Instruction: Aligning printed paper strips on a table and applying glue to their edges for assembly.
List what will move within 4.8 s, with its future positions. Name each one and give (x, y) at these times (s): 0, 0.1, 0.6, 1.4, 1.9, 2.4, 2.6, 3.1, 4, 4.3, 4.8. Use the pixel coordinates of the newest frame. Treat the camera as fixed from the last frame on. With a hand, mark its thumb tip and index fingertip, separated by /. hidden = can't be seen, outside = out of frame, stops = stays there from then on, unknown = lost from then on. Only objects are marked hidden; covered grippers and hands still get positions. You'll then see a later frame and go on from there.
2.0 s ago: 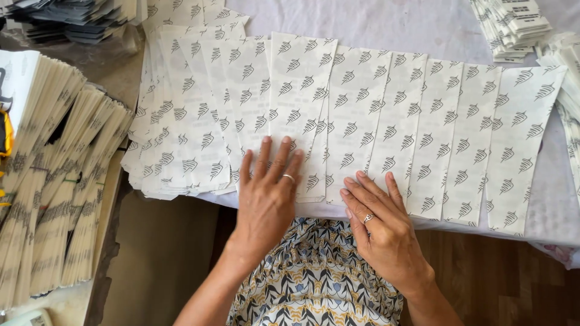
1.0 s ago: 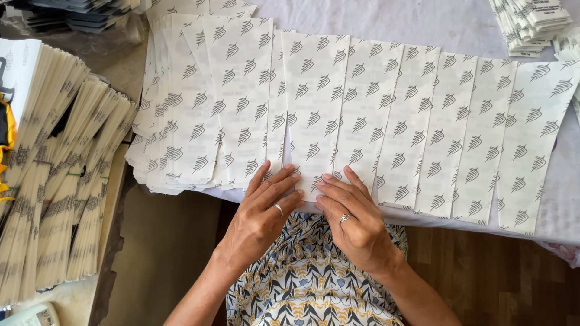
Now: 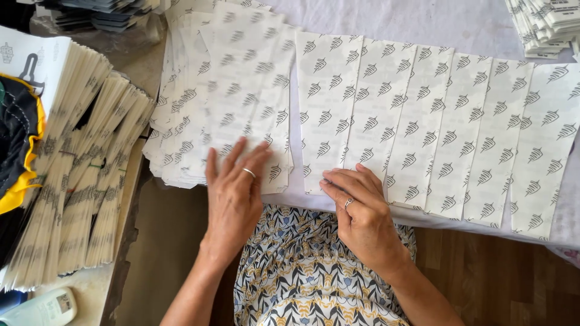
printed paper strip: hidden hidden hidden (201, 67) (264, 96) (287, 102) (289, 108) (289, 100) (289, 102) (291, 100) (322, 103)
loose bunch of printed paper strips: (240, 98) (227, 95) (209, 88) (215, 99) (206, 101) stops
left hand: (261, 171)/(269, 150) (250, 162)/(256, 145) (251, 156)/(251, 136) (181, 122)/(183, 121) (280, 165)/(281, 157) (308, 184)/(299, 160) (300, 204)/(287, 167) (278, 188)/(276, 185) (275, 185)/(271, 185) (278, 179)/(269, 182) (290, 173)/(296, 174)
right hand: (336, 191)/(321, 183) (337, 191)/(320, 182) (336, 193)/(319, 183) (335, 193)/(317, 185) (335, 193)/(316, 184) (335, 192)/(316, 185) (338, 192)/(319, 184) (285, 193)/(288, 189) (284, 186)/(290, 190) (284, 178)/(292, 186) (315, 178)/(315, 180)

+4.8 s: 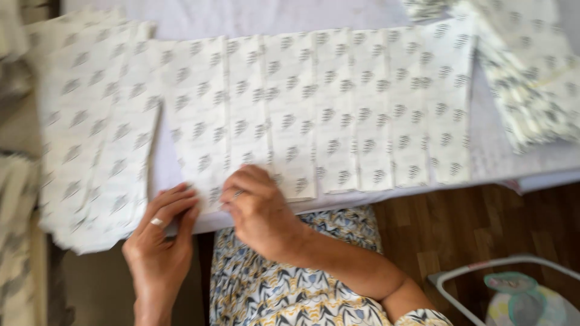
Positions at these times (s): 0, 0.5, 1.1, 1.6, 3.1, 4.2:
white glue bottle with red nozzle: hidden outside outside (543, 172) (527, 176) (511, 175)
printed paper strip: (197, 122) (173, 125) stops
left hand: (191, 204)/(198, 204) (210, 205)/(204, 197) (448, 155)/(446, 153) (427, 173)/(429, 160) (426, 192)/(428, 159) (412, 169)/(430, 157)
right hand: (224, 199)/(221, 202) (477, 130)/(491, 120) outside (514, 185)/(534, 171) (498, 186)/(520, 177) (490, 186)/(507, 180)

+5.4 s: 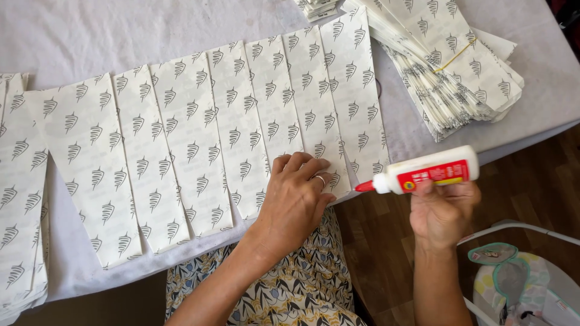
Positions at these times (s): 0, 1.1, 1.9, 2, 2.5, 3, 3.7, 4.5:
white glue bottle with red nozzle: (424, 172) (381, 180) (359, 183) (343, 186) (370, 185) (374, 184) (317, 187) (307, 189)
left hand: (332, 194)/(329, 180) (313, 183)/(329, 176) (295, 221)/(290, 192) (293, 221)/(289, 191) (294, 206)/(290, 192) (265, 205)/(287, 187) (252, 228)/(241, 203) (237, 203)/(241, 203)
right hand: (424, 182)/(440, 164) (374, 191)/(388, 175) (351, 200)/(371, 174) (329, 203)/(349, 174) (353, 200)/(379, 171) (371, 193)/(386, 178) (314, 204)/(327, 181) (302, 205)/(317, 182)

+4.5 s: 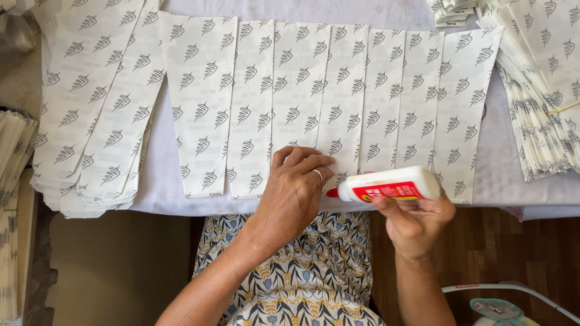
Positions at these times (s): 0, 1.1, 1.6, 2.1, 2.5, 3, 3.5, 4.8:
white glue bottle with red nozzle: (388, 186) (328, 185) (372, 186) (351, 188) (336, 185) (263, 184) (300, 185) (192, 182)
left hand: (329, 177)/(331, 178) (288, 212)/(284, 184) (289, 194)/(286, 181) (277, 179)/(286, 183) (246, 188)/(246, 181) (241, 211)/(240, 184) (246, 193)/(243, 178) (183, 211)/(187, 179)
right hand: (378, 199)/(401, 182) (326, 198)/(344, 176) (367, 200)/(392, 177) (344, 202)/(371, 175) (338, 194)/(353, 177) (270, 193)/(285, 179) (305, 193)/(318, 180) (210, 191)/(225, 177)

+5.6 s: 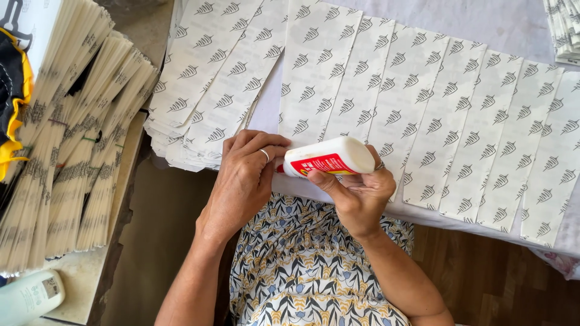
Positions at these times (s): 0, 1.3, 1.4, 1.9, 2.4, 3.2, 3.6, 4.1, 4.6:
white glue bottle with red nozzle: (326, 158) outside outside outside stops
left hand: (275, 155)/(293, 153) (547, 251)/(525, 248) (562, 267)/(534, 245) (533, 240)/(544, 231) (540, 236)/(526, 237) (505, 226)/(515, 227) (519, 233)/(520, 221) (514, 232)/(527, 214) (518, 240)/(537, 231)
right hand: (315, 170)/(334, 155) outside outside (570, 242)/(573, 242) (576, 236)/(571, 239) (572, 226)/outside (569, 226)/outside (555, 221)/(578, 224) (563, 234)/(577, 228)

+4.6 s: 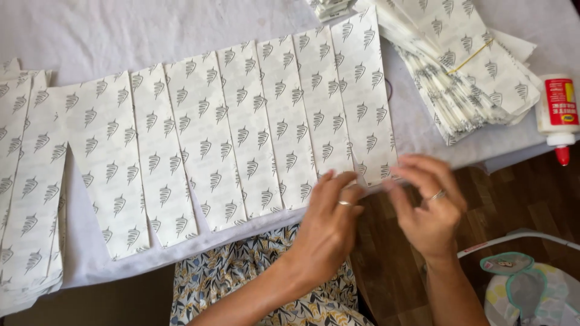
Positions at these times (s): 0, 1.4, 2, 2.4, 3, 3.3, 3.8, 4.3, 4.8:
left hand: (358, 202)/(360, 190) (326, 193)/(326, 194) (330, 195)/(328, 196) (329, 194)/(328, 186) (328, 196)/(327, 187) (327, 198)/(330, 190) (315, 215)/(338, 194) (288, 216)/(287, 202) (284, 211)/(283, 212)
right hand: (388, 178)/(393, 168) (357, 184)/(357, 187) (339, 187)/(358, 183) (346, 184)/(356, 180) (341, 183)/(353, 173) (354, 177)/(351, 175) (354, 175)/(350, 173) (309, 209)/(306, 199) (309, 205)/(308, 207)

